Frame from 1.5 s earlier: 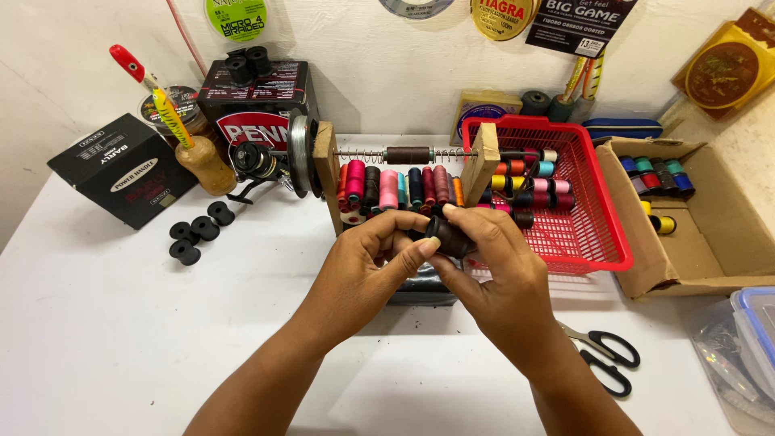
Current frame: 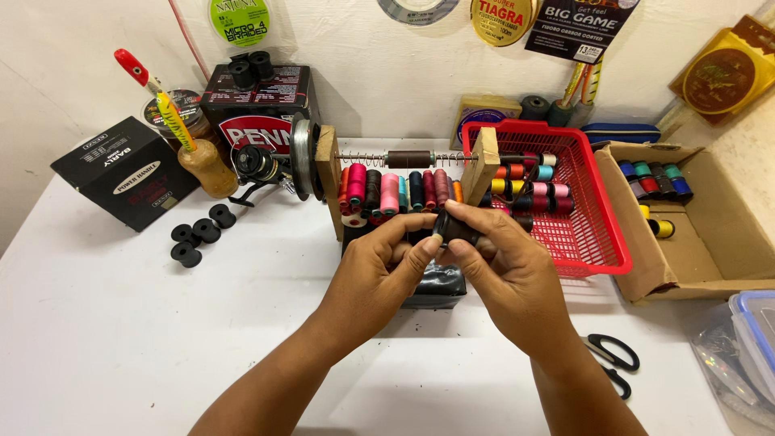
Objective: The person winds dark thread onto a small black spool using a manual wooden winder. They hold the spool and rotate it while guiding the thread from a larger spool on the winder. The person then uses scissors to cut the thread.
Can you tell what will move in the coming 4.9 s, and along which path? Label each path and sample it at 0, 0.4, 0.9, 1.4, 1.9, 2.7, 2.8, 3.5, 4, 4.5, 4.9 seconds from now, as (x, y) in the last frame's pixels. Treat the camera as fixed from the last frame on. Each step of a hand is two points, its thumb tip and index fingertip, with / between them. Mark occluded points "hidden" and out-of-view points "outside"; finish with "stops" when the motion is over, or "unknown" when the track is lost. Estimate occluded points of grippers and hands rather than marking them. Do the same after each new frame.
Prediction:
small black spool of dark brown thread: (458, 230) (459, 234) (457, 234) (453, 237) (456, 241) (453, 237) (453, 239) (459, 219) (472, 221) (472, 219) (488, 207)
left hand: (436, 243)/(446, 225) (437, 246)/(444, 241) (437, 245)/(444, 229) (437, 247)/(439, 226) (440, 251)/(444, 231) (433, 244)/(439, 229) (433, 244)/(438, 232) (432, 241)/(435, 234) (440, 251)/(450, 237) (443, 256)/(443, 268) (443, 262)/(445, 270)
right hand: (454, 248)/(449, 207) (446, 253)/(458, 216) (446, 253)/(456, 218) (443, 254)/(446, 219) (444, 264)/(449, 228) (442, 256)/(448, 219) (441, 257)/(447, 221) (464, 249)/(474, 210) (457, 243)/(463, 198) (475, 239)/(465, 194) (497, 223)/(498, 197)

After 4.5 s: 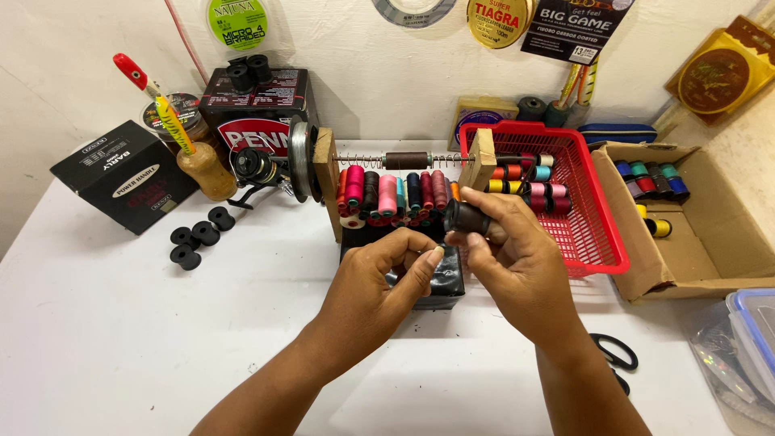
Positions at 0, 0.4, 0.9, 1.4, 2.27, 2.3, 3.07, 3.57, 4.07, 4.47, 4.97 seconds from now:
small black spool of dark brown thread: (467, 219) (483, 206) (476, 223) (453, 267) (474, 230) (476, 232) (500, 225) (509, 216) (510, 209) (491, 215) (515, 223)
left hand: (439, 255)/(439, 268) (439, 261)/(441, 269) (436, 255)/(438, 261) (422, 244)/(425, 242) (417, 265)/(419, 267) (417, 264)/(419, 266) (375, 309)/(372, 257) unknown
right hand: (471, 239)/(461, 194) (492, 223)/(493, 197) (500, 221)/(479, 214) (474, 271)/(456, 252) (478, 254)/(488, 221) (480, 257)/(489, 223) (493, 246)/(503, 210) (504, 233)/(514, 201) (502, 226)/(512, 194) (487, 230)/(495, 192) (504, 237)/(511, 196)

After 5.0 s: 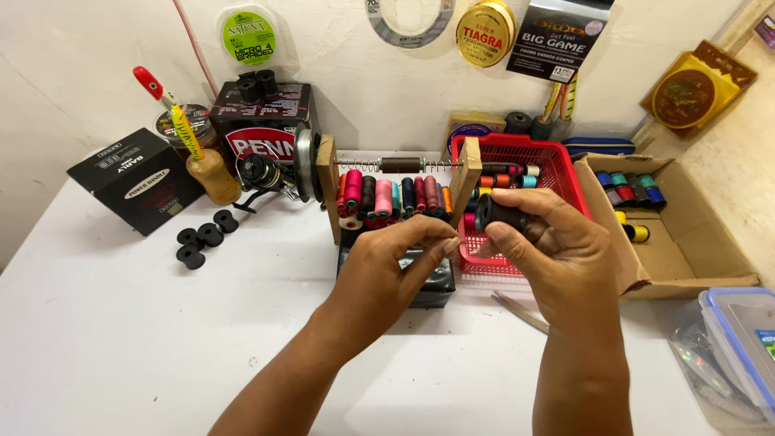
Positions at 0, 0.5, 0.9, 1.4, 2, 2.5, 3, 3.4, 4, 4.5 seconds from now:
small black spool of dark brown thread: (500, 218) (500, 218) (492, 230) (490, 237) (511, 234) (473, 216) (465, 203) (464, 200) (445, 247) (463, 209)
left hand: (454, 245)/(457, 241) (450, 264)/(452, 264) (443, 273)/(443, 268) (441, 273)/(444, 267) (449, 264)/(448, 265) (463, 265)/(454, 202) (445, 225)/(441, 229) (441, 225)/(442, 226) (422, 200)/(420, 203) (422, 229)/(417, 231)
right hand: (491, 230)/(497, 194) (490, 237)/(495, 199) (483, 253)/(487, 218) (484, 257)/(487, 221) (505, 246)/(508, 211) (465, 231)/(464, 199) (460, 219)/(457, 188) (475, 208)/(459, 182) (457, 265)/(451, 232) (465, 228)/(467, 203)

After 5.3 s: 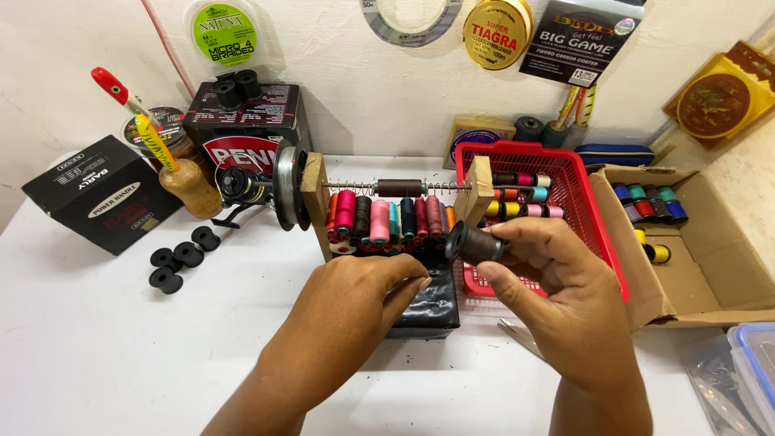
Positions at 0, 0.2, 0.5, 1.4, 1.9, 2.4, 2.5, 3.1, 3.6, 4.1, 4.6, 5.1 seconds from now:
small black spool of dark brown thread: (475, 245) (465, 266) (443, 308) (496, 227) (471, 270) (458, 276) (468, 263) (491, 237) (479, 255) (447, 315) (488, 237) (500, 231)
left hand: (423, 285)/(420, 284) (420, 273)/(418, 273) (401, 247)/(402, 248) (417, 293)/(414, 293) (417, 278)/(415, 278) (410, 266)/(414, 262) (409, 274)/(412, 273) (418, 304)/(411, 305) (420, 284)/(417, 287) (403, 250)/(403, 252) (414, 305)/(410, 306) (418, 296)/(413, 300)
right hand: (483, 271)/(494, 236) (479, 295)/(482, 257) (450, 331)/(451, 299) (495, 255)/(517, 223) (484, 304)/(492, 261) (463, 305)/(468, 275) (469, 291)/(475, 258) (492, 267)/(506, 230) (487, 286)/(499, 246) (461, 339)/(458, 305) (487, 266)/(501, 234) (514, 251)/(521, 225)

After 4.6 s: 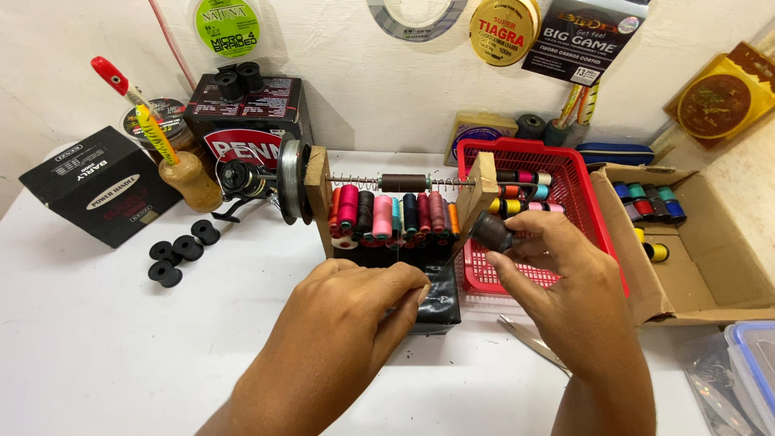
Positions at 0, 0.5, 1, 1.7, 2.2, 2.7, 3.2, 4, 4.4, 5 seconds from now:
small black spool of dark brown thread: (493, 233) (505, 226) (487, 277) (471, 257) (499, 226) (493, 252) (471, 307) (496, 234) (498, 244) (460, 334)
left hand: (420, 299)/(415, 300) (422, 290)/(417, 294) (424, 273)/(421, 275) (417, 274)/(422, 269) (420, 296)/(415, 296) (418, 273)/(413, 285) (418, 260)/(415, 263) (420, 301)/(416, 300) (423, 288)/(415, 297) (417, 262)/(414, 266)
right hand: (492, 261)/(506, 230) (520, 246)/(527, 221) (514, 295)/(506, 262) (471, 286)/(478, 256) (499, 254)/(518, 224) (506, 281)/(517, 243) (493, 335)/(486, 290) (497, 263)/(514, 234) (506, 276)/(523, 241) (481, 358)/(475, 313)

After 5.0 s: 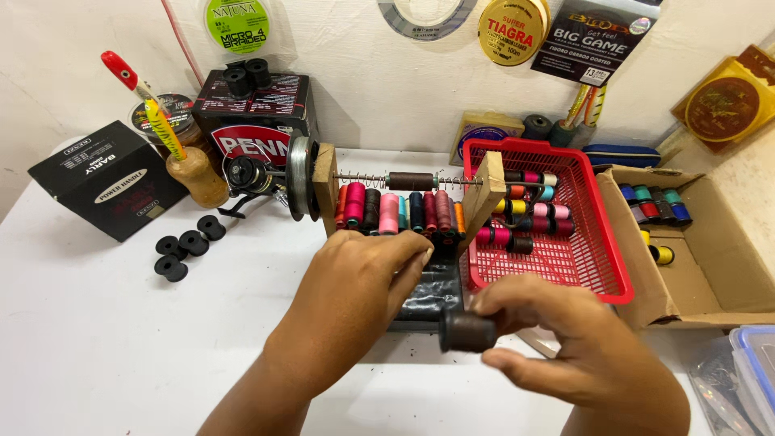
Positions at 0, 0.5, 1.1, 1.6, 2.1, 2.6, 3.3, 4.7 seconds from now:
small black spool of dark brown thread: (467, 332) (487, 244) (496, 253) (474, 308) (480, 254) (505, 234) (479, 284) (505, 240)
left hand: (425, 259)/(421, 264) (422, 292)/(426, 288) (429, 284)/(419, 295) (423, 269)/(420, 275) (424, 290)/(425, 289) (429, 297)/(419, 306) (425, 271)/(422, 277) (425, 290)/(419, 297)
right hand: (488, 356)/(482, 311) (490, 272)/(499, 243) (506, 284)/(521, 245) (489, 342)/(489, 293) (485, 284)/(492, 251) (502, 265)/(527, 231) (498, 322)/(504, 272) (508, 274)/(532, 238)

